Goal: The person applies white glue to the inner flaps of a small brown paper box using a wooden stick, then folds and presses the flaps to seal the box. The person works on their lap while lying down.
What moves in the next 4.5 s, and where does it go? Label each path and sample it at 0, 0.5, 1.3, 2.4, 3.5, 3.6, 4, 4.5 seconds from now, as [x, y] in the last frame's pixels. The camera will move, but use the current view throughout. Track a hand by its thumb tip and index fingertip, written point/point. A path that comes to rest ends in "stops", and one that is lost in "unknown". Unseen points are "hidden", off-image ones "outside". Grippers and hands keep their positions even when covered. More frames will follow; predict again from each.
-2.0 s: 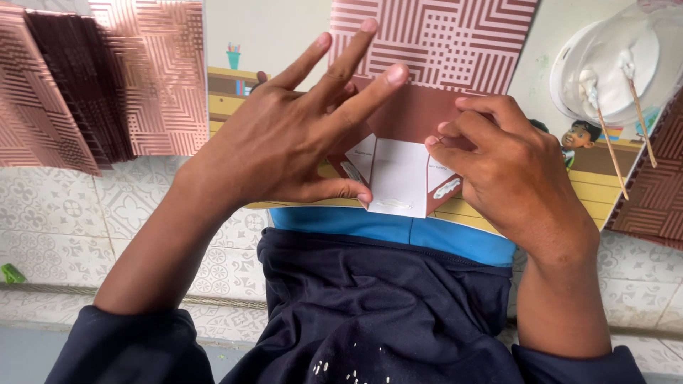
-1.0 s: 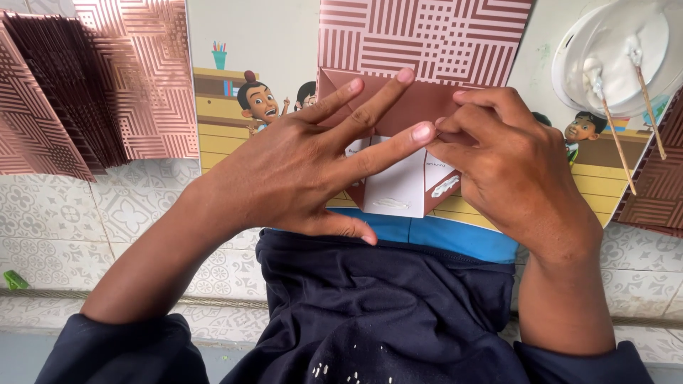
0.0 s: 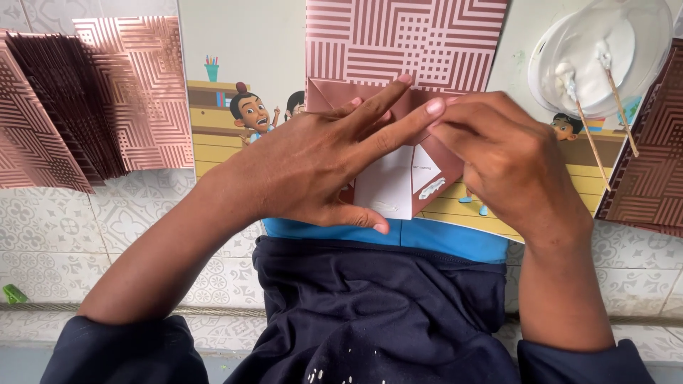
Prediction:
pink and brown patterned paper bag: [397, 94] [395, 91] [395, 93] [392, 92] [393, 80] stops
left hand: [390, 232]/[424, 110] [394, 238]/[428, 117] [394, 246]/[431, 117] [330, 241]/[361, 129] [350, 159]/[290, 15] [349, 154]/[290, 24] [344, 154]/[314, 52] [348, 142]/[343, 100]
right hand: [452, 130]/[429, 121] [449, 127]/[435, 140] [445, 127]/[445, 145] [437, 211]/[438, 94] [437, 169]/[455, 75] [438, 167]/[458, 74] [436, 163]/[453, 71] [435, 163]/[442, 89]

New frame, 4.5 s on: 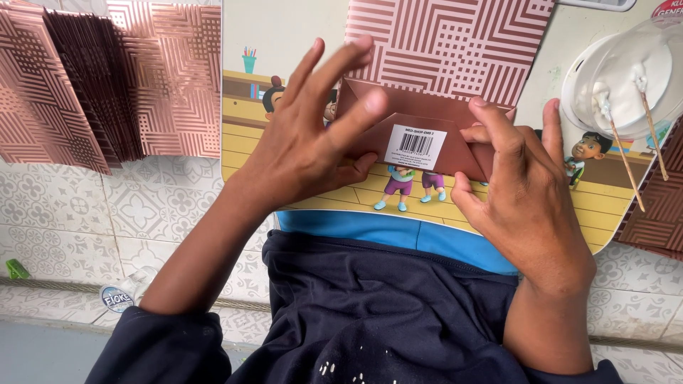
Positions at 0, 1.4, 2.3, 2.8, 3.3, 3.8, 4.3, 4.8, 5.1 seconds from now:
pink and brown patterned paper bag: [434, 85] [430, 82] [426, 76] [430, 75] [432, 71] [439, 73] [434, 72] [434, 75] [429, 73]
left hand: [377, 145]/[388, 104] [370, 165]/[407, 105] [349, 185]/[345, 100] [354, 147]/[356, 83] [349, 158]/[344, 88] [362, 140]/[371, 55] [353, 154]/[357, 73] [369, 139]/[376, 53] [361, 142]/[367, 57]
right hand: [463, 172]/[483, 101] [435, 157]/[448, 96] [428, 163]/[438, 101] [428, 159]/[444, 99] [428, 160]/[441, 99] [433, 163]/[445, 97] [434, 163]/[447, 92] [434, 162]/[449, 89] [436, 159]/[452, 85]

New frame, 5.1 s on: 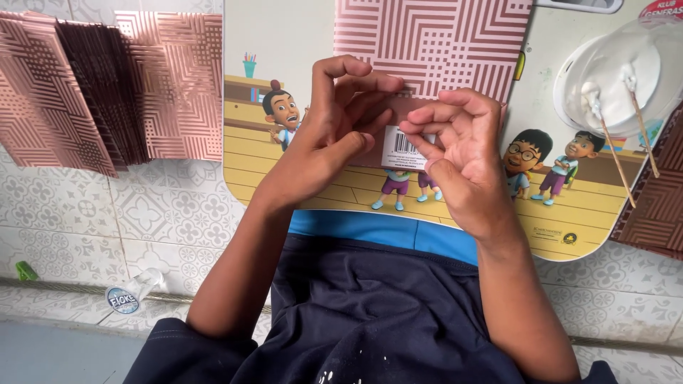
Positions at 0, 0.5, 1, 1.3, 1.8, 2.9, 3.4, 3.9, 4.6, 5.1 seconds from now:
left hand: [358, 149]/[363, 69] [314, 168]/[305, 99] [367, 125]/[385, 75] [378, 123]/[391, 81] [384, 122]/[395, 82] [429, 144]/[451, 84] [424, 147]/[450, 89] [429, 136]/[445, 86] [424, 143]/[452, 92] [334, 127]/[335, 81]
right hand: [431, 165]/[445, 94] [434, 165]/[448, 95] [432, 162]/[456, 98] [436, 165]/[466, 103] [450, 178]/[486, 110] [458, 182]/[492, 131] [470, 198]/[501, 153] [483, 209]/[516, 171] [456, 162]/[449, 135] [458, 148]/[454, 129]

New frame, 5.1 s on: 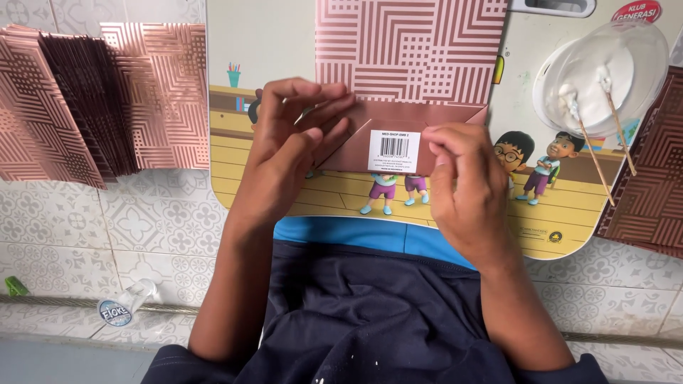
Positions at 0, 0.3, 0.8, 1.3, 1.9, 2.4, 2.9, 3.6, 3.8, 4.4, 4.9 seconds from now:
left hand: [317, 136]/[315, 91] [309, 172]/[317, 140] [317, 177]/[329, 153] [295, 186]/[305, 158] [327, 201]/[338, 177] [322, 203]/[355, 186] [352, 206]/[364, 182] [365, 195]/[388, 176] [367, 196]/[397, 184] [390, 213]/[413, 173] [396, 220]/[422, 170]
right hand: [440, 153]/[435, 135] [413, 162]/[387, 136] [387, 160]/[376, 118] [375, 159]/[366, 116] [375, 160]/[361, 117] [378, 161]/[366, 119] [382, 159]/[373, 116] [390, 166]/[401, 108] [397, 161]/[405, 105] [402, 165]/[423, 110] [417, 165]/[437, 117]

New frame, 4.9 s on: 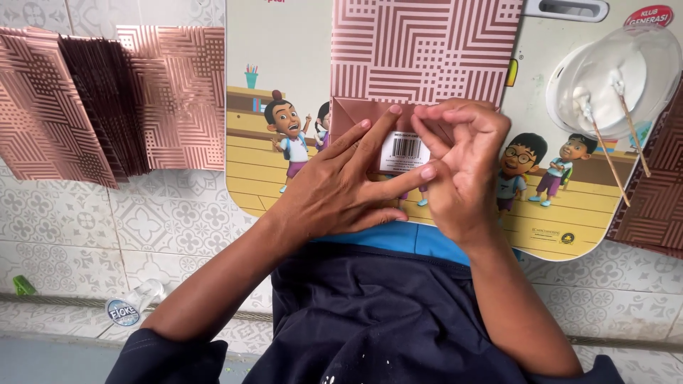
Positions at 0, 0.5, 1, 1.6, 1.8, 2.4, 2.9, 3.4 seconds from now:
left hand: [409, 218]/[435, 169] [412, 223]/[441, 169] [416, 228]/[447, 173] [423, 227]/[460, 172] [429, 235]/[464, 179] [450, 233]/[494, 185] [454, 223]/[495, 185] [454, 227]/[486, 170]
right hand: [431, 164]/[453, 115] [437, 166]/[442, 108] [444, 165]/[461, 107] [451, 164]/[475, 113] [447, 160]/[475, 115] [463, 177]/[488, 136] [469, 179]/[490, 142] [475, 184]/[495, 151]

